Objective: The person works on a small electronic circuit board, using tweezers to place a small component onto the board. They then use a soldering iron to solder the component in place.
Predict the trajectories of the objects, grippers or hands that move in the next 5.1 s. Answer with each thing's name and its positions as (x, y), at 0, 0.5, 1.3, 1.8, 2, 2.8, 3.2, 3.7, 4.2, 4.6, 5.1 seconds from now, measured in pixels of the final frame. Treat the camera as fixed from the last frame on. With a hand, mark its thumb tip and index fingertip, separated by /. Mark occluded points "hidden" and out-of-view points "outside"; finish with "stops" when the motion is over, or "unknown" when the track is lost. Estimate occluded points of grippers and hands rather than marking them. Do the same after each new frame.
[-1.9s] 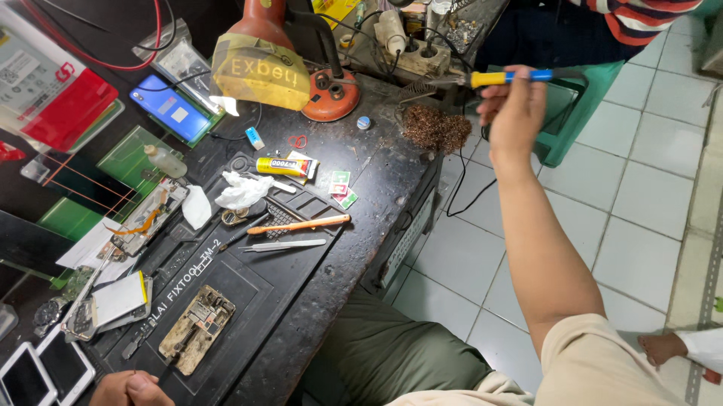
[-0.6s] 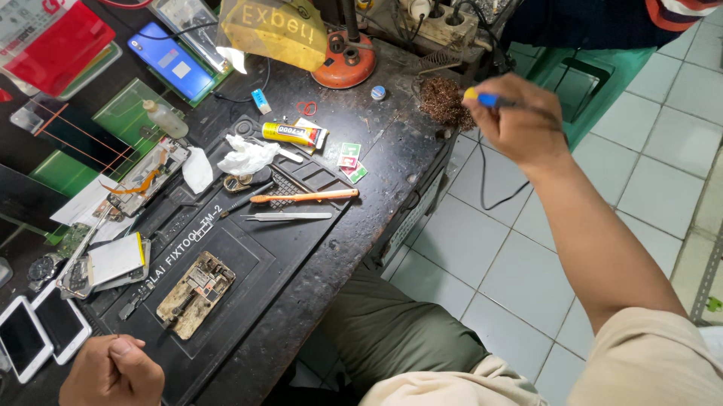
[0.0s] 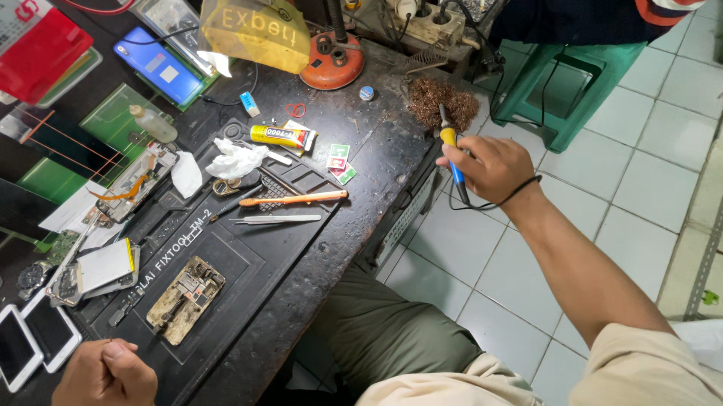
blue and yellow soldering iron: (450, 139) (453, 126) (448, 140) (450, 131) (446, 154) (518, 75) (498, 110) (477, 99) (500, 67) (453, 101) (498, 82)
left hand: (112, 344)/(133, 350) (115, 346)/(134, 354) (104, 346)/(122, 362) (105, 345)/(124, 364) (104, 347)/(124, 368) (108, 345)/(127, 367) stops
right hand: (437, 159)/(446, 148) (452, 140)/(463, 131) (453, 165)/(441, 150) (462, 154)/(444, 146) (455, 181)/(443, 176) (538, 51)/(529, 70) (520, 99)/(498, 106) (492, 79)/(488, 93) (521, 47)/(513, 59) (471, 83)/(458, 99) (514, 61)/(509, 75)

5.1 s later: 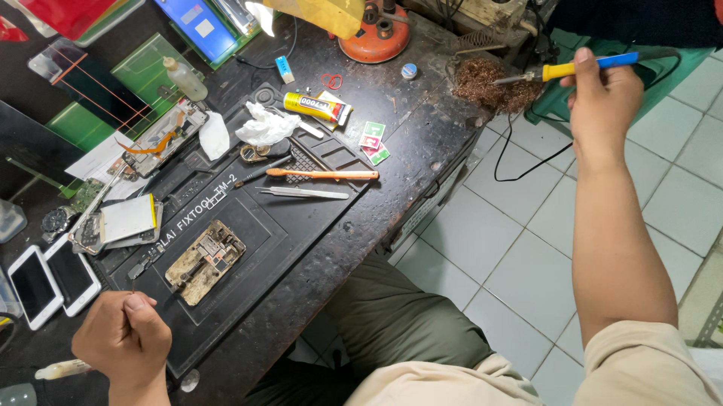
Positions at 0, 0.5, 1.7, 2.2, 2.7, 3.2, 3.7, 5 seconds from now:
blue and yellow soldering iron: (559, 71) (496, 124) (322, 250) (297, 262) (297, 270) (293, 279) (284, 283) (284, 284)
left hand: (129, 296)/(148, 316) (126, 299)/(147, 316) (216, 268)/(223, 295) (212, 272)/(219, 304) (214, 269)/(225, 302) stops
right hand: (584, 49)/(573, 64) (489, 143)/(490, 130) (318, 262)/(337, 250) (293, 271)/(304, 258) (294, 275)/(300, 265) (291, 285)/(301, 276) (284, 290)/(290, 282) (282, 289)/(292, 284)

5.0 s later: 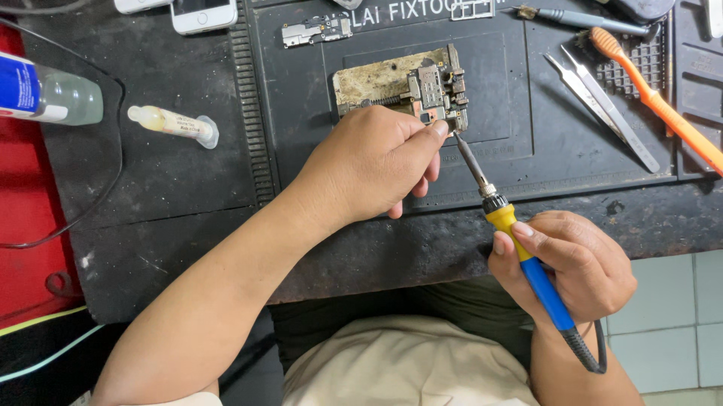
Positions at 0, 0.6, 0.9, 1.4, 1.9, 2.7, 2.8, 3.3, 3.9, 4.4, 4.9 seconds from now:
blue and yellow soldering iron: (507, 226) (506, 226) (505, 225) (505, 227) (506, 227) (505, 227) (504, 227) (505, 227) (508, 233) (526, 235) (507, 226)
left hand: (442, 129)/(427, 187) (416, 150)/(392, 178) (419, 144)/(389, 178) (417, 144)/(385, 178) (417, 143)/(383, 179) (419, 143)/(384, 177) (419, 143)/(384, 177) (420, 141)/(383, 174) (419, 142)/(382, 175) (425, 136)/(387, 171) (425, 135)/(382, 172)
right hand: (502, 232)/(518, 235) (501, 233)/(516, 236) (500, 233)/(515, 234) (499, 236)/(515, 235) (501, 234)/(516, 235) (501, 236)/(515, 237) (500, 236)/(514, 235) (500, 237)/(515, 236) (504, 242)/(520, 242) (522, 247)/(549, 249) (501, 235)/(526, 235)

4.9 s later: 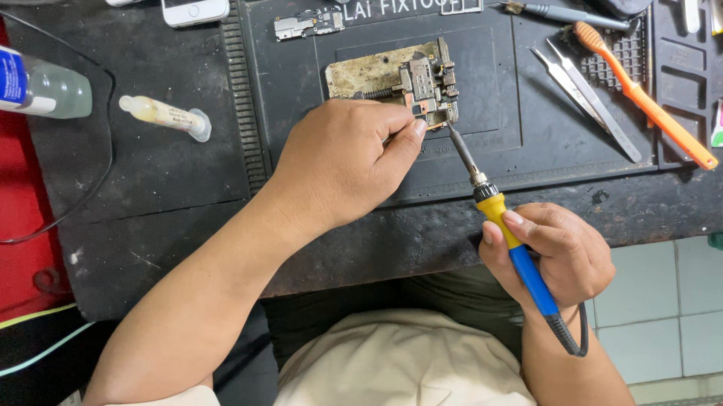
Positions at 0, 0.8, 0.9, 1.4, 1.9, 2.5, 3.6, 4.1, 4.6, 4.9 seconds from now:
right hand: (490, 222)/(514, 221) (491, 222)/(511, 223) (493, 221)/(511, 224) (495, 226)/(517, 226) (490, 220)/(512, 223) (502, 230)/(522, 234) (492, 220)/(512, 223) stops

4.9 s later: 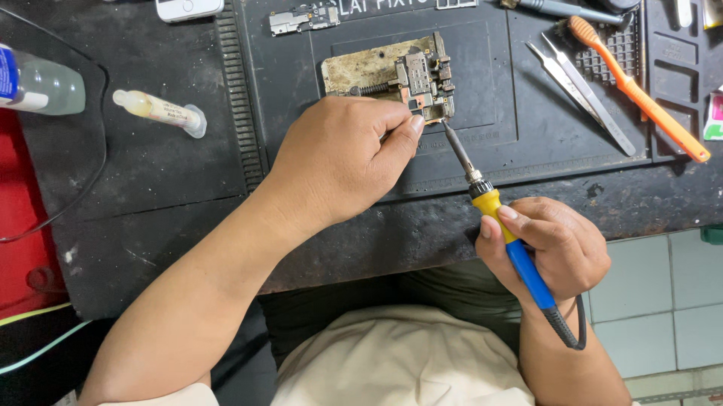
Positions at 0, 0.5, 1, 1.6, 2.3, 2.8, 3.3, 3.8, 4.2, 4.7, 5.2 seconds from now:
left hand: (414, 122)/(373, 157) (415, 121)/(384, 162) (413, 127)/(382, 161) (415, 121)/(400, 157) (426, 115)/(398, 159) (424, 116)/(405, 161) stops

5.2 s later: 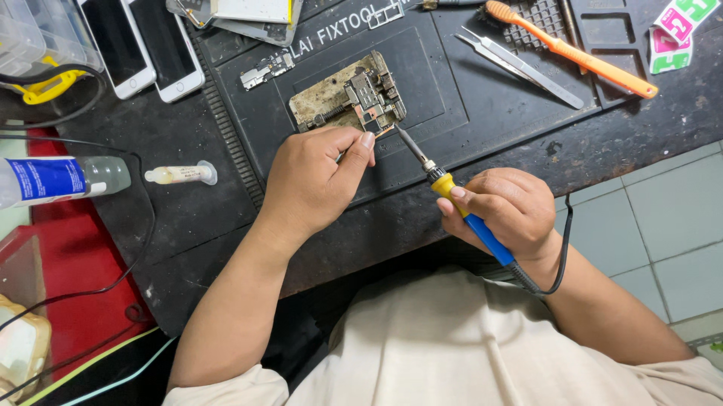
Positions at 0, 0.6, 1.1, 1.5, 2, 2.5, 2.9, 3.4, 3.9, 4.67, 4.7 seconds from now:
blue and yellow soldering iron: (447, 188) (467, 184) (450, 187) stops
right hand: (446, 199)/(455, 196) (466, 197)/(481, 188) (452, 197)/(461, 192) stops

